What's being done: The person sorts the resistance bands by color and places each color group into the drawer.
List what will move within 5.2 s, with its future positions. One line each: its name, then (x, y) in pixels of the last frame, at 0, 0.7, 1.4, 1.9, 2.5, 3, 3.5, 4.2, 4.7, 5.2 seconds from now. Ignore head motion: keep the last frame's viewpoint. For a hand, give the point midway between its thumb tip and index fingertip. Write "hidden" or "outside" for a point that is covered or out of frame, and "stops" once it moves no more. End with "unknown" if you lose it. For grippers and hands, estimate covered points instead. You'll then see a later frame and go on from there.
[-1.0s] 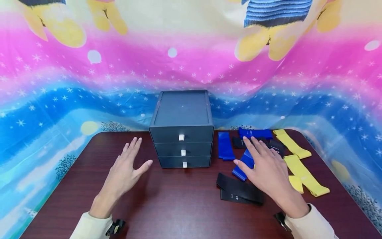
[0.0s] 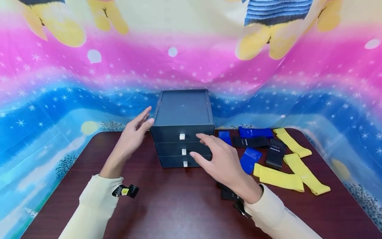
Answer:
dark gray drawer with white pull: (182, 134) (182, 134) (182, 134) (182, 137) (182, 146) (181, 154) stops
right hand: (196, 145) (181, 140) (180, 138) (180, 142) (181, 156) (179, 169) (177, 173) (178, 176) (184, 175) (210, 172)

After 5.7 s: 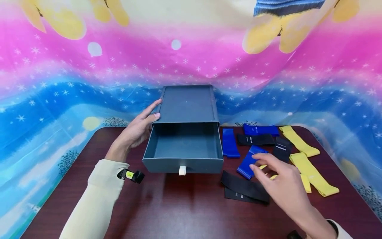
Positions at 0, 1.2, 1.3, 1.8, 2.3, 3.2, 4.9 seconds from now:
yellow resistance band: (285, 177) (285, 177) (285, 177) (285, 177) (285, 177) (279, 170) (254, 127)
right hand: (253, 164) (294, 177) (294, 178) (299, 180) (304, 180) (294, 169) (261, 121)

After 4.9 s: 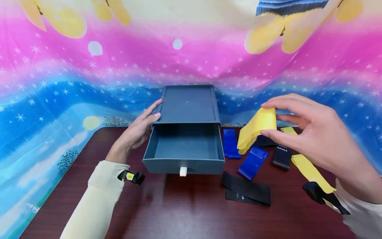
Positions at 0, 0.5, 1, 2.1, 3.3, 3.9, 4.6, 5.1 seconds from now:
yellow resistance band: (258, 127) (218, 127) (180, 127) (171, 145) (190, 149) stops

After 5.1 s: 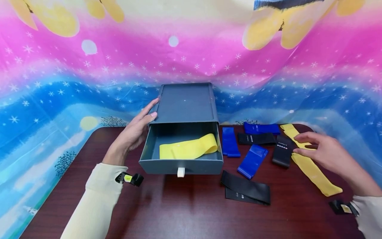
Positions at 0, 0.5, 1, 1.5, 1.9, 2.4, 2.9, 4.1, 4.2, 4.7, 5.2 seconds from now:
yellow resistance band: (316, 175) (316, 175) (314, 174) (314, 173) (314, 173) (312, 172) (303, 161) (259, 129) (256, 125) (225, 112) (190, 125)
right hand: (295, 145) (297, 150) (296, 154) (297, 156) (302, 156) (305, 152) (301, 145) (269, 106) (266, 100) (236, 82) (194, 97)

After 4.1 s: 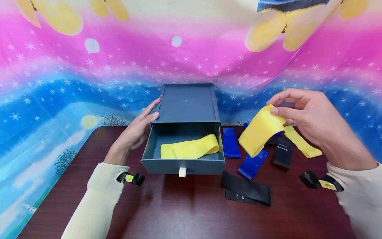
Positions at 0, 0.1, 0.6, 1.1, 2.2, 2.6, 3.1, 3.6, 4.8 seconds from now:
yellow resistance band: (261, 130) (259, 126) (228, 112) (193, 125) (163, 140) (175, 143) (185, 147) (188, 149) (189, 149)
right hand: (272, 107) (268, 101) (239, 82) (197, 97) (165, 119) (185, 125) (198, 132) (206, 132) (264, 123)

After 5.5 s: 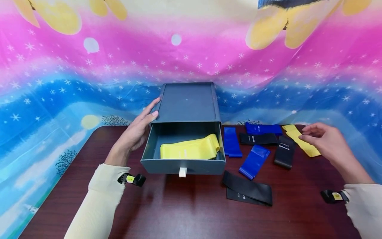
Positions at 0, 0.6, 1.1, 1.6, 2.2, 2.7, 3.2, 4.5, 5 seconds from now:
yellow resistance band: (301, 141) (301, 141) (301, 140) (301, 140) (304, 137) (306, 134) (301, 129) (251, 112) hidden
right hand: (302, 134) (313, 144) (316, 148) (318, 150) (317, 137) (321, 126) (318, 118) (271, 95) unknown

